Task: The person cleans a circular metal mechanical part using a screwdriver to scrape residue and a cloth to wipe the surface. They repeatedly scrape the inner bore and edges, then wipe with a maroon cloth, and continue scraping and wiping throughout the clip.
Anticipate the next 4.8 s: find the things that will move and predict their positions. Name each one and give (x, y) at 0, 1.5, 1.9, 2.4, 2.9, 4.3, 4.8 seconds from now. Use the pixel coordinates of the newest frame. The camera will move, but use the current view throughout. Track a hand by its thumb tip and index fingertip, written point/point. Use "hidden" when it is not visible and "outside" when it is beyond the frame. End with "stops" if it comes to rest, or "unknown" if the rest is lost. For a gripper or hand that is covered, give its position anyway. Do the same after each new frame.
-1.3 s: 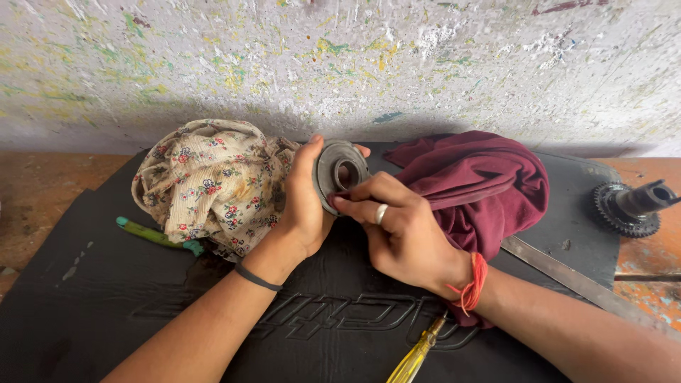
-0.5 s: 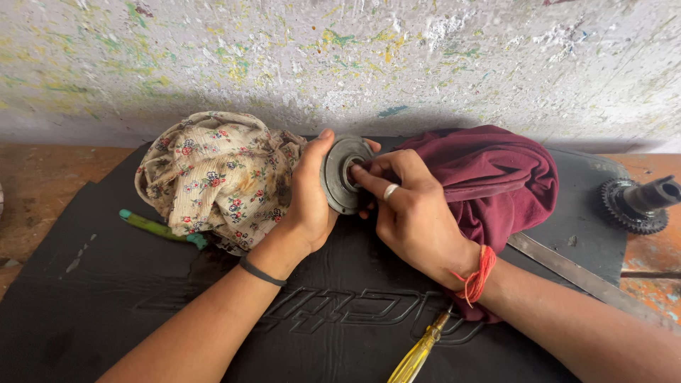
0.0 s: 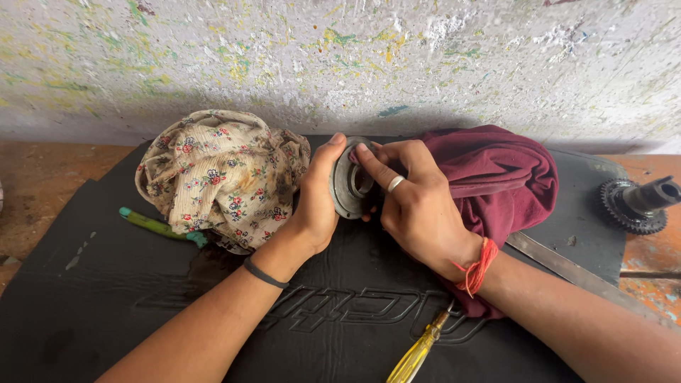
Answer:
round metal flange disc: (354, 177) (347, 194) (333, 201) (333, 201) (345, 195) stops
maroon cloth: (486, 189) (464, 218) (487, 187) stops
yellow-handled screwdriver: (419, 352) (419, 352) (416, 360) (419, 159) (402, 151) (680, 183) (671, 180)
left hand: (333, 138)/(375, 154) (330, 155)/(350, 165) (288, 103)/(303, 131) (330, 195)/(333, 133) (343, 231)/(350, 149) (340, 228)/(350, 157) (337, 228)/(347, 157)
right hand: (393, 190)/(358, 150) (511, 139)/(493, 127) (444, 347)/(446, 339) (393, 175)/(388, 161) (375, 177)/(375, 171) (634, 172)/(670, 165) (629, 181)/(656, 175)

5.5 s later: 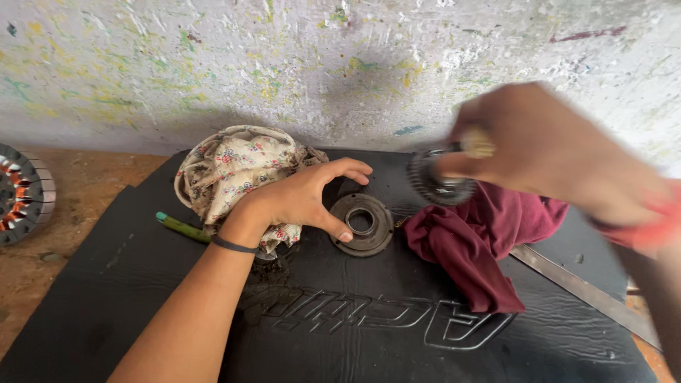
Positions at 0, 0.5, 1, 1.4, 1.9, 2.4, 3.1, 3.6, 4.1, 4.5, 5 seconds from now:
round metal flange disc: (361, 223) (356, 219) (352, 221) (352, 213) (354, 214) (352, 210) stops
yellow-handled screwdriver: (473, 144) (489, 150) (467, 220) (427, 265) (303, 285) (303, 285) (410, 190) (405, 221) (405, 233) (410, 220) (407, 227)
dark metal gear with shaft: (442, 174) (396, 179) stops
left hand: (346, 240)/(370, 169) (342, 256)/(362, 186) (346, 255)/(352, 190) (348, 247)/(359, 177) (349, 246)/(361, 179) (343, 242)/(364, 177) (338, 246)/(355, 180) stops
right hand: (449, 171)/(463, 150) (443, 106)/(423, 105) (433, 197)/(432, 201) (388, 264)/(412, 251) (409, 187)/(424, 158) (418, 217)/(416, 210) (383, 223)/(382, 209) (376, 230)/(383, 221) (375, 229)/(388, 224) (378, 224)/(392, 224) (373, 225)/(382, 227)

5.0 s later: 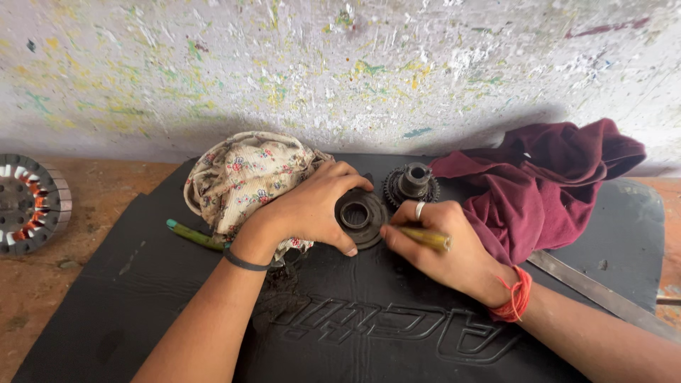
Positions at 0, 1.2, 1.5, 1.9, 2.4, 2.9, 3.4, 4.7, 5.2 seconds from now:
maroon cloth: (527, 202) (527, 202) (527, 202) (527, 202) (527, 202) (527, 202) (505, 226) (525, 277) (493, 317)
yellow-handled screwdriver: (420, 235) (417, 237) (416, 239) (411, 245) (409, 261) (422, 248) (541, 226) hidden (535, 245)
cream floral cloth: (250, 181) (250, 181) (250, 181) (250, 181) (250, 181) (250, 181) (250, 181) (250, 181) (251, 199)
left hand: (347, 254)/(367, 189) (346, 255)/(366, 190) (346, 255)/(367, 190) (347, 255)/(367, 191) (346, 256)/(366, 192) (347, 254)/(365, 190) (478, 294)/(475, 237) (359, 168)/(375, 145) (302, 148)/(282, 156)
right hand: (385, 233)/(394, 234) (383, 235)/(398, 239) (381, 241)/(397, 244) (384, 246)/(396, 246) (383, 253)/(393, 247) (390, 242)/(398, 240) (490, 242)/(519, 251) (579, 183)/(585, 165) (494, 235)/(488, 218)

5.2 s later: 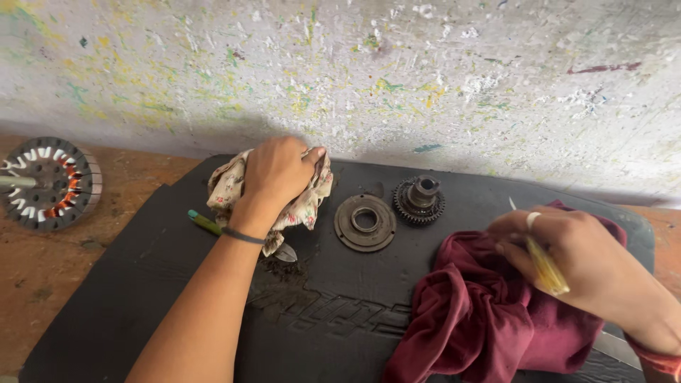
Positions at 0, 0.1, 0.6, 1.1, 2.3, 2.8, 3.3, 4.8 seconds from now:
round metal flange disc: (365, 222) (365, 222) hidden hidden hidden (370, 221) (377, 223) (371, 199)
yellow-handled screwdriver: (541, 259) (551, 284) (482, 281) (552, 258) (539, 266) (539, 266) (539, 266) (505, 264)
cream floral cloth: (271, 194) (270, 192) (332, 185) (377, 244) (383, 260) (465, 316) hidden (604, 191)
left hand: (322, 150)/(302, 156) (317, 147)/(298, 161) (318, 121)/(329, 112) (321, 120)/(373, 121) (303, 112)/(383, 106) (374, 220)/(384, 169) (369, 268)/(392, 189) (374, 232)/(375, 161)
right hand: (502, 247)/(497, 230) (488, 297)/(471, 264) (484, 257)/(477, 259) (592, 264)/(557, 213) (381, 254)/(365, 191) (462, 334)/(428, 278) (519, 313)/(498, 263) (513, 276)/(485, 257)

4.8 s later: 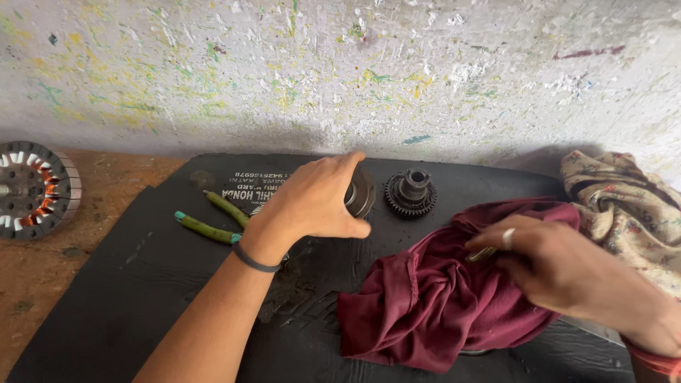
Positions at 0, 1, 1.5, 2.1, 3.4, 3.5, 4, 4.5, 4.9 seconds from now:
round metal flange disc: (354, 194) (344, 206) stops
maroon cloth: (463, 287) (498, 295) (519, 268) stops
yellow-handled screwdriver: (486, 252) (506, 237) (411, 225) (378, 244) (374, 238) (370, 241) (376, 244) (376, 241) (381, 230)
left hand: (359, 226)/(357, 155) (337, 237)/(359, 179) (338, 240)/(351, 167) (350, 242)/(357, 177) (351, 242)/(354, 178) (350, 240)/(352, 176) (350, 241)/(353, 176) (355, 238)/(355, 173) (350, 236)/(362, 171)
right hand: (494, 263)/(467, 246) (492, 269)/(473, 224) (384, 221)/(385, 207) (375, 261)/(370, 246) (367, 253)/(363, 240) (366, 258)/(362, 245) (368, 248)/(366, 237) (370, 246)/(369, 235) (373, 240)/(372, 230)

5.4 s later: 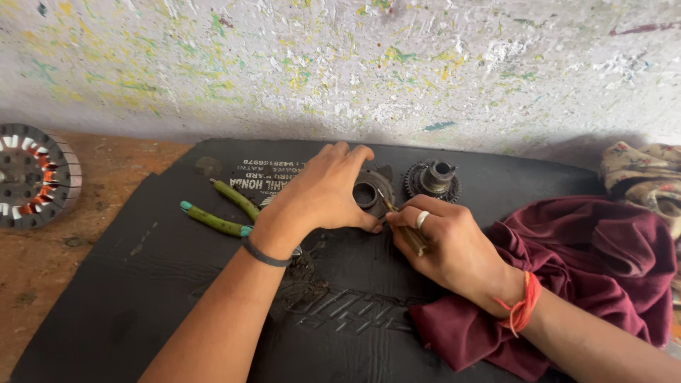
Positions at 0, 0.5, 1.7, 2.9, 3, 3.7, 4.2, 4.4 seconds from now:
yellow-handled screwdriver: (405, 228) (404, 225) (409, 230) (407, 228) (410, 236) (415, 235) (415, 244) (412, 225)
left hand: (376, 228)/(368, 154) (367, 229)/(375, 158) (361, 233)/(369, 156) (351, 235)/(366, 167) (351, 234)/(368, 166) (374, 233)/(351, 167) (365, 229)/(376, 155) (367, 231)/(377, 160)
right hand: (395, 238)/(393, 226) (396, 238)/(393, 225) (396, 237)/(395, 223) (397, 237)/(400, 226) (399, 237)/(398, 224) (405, 248)/(400, 229) (412, 258)/(399, 224) (404, 239)/(400, 212)

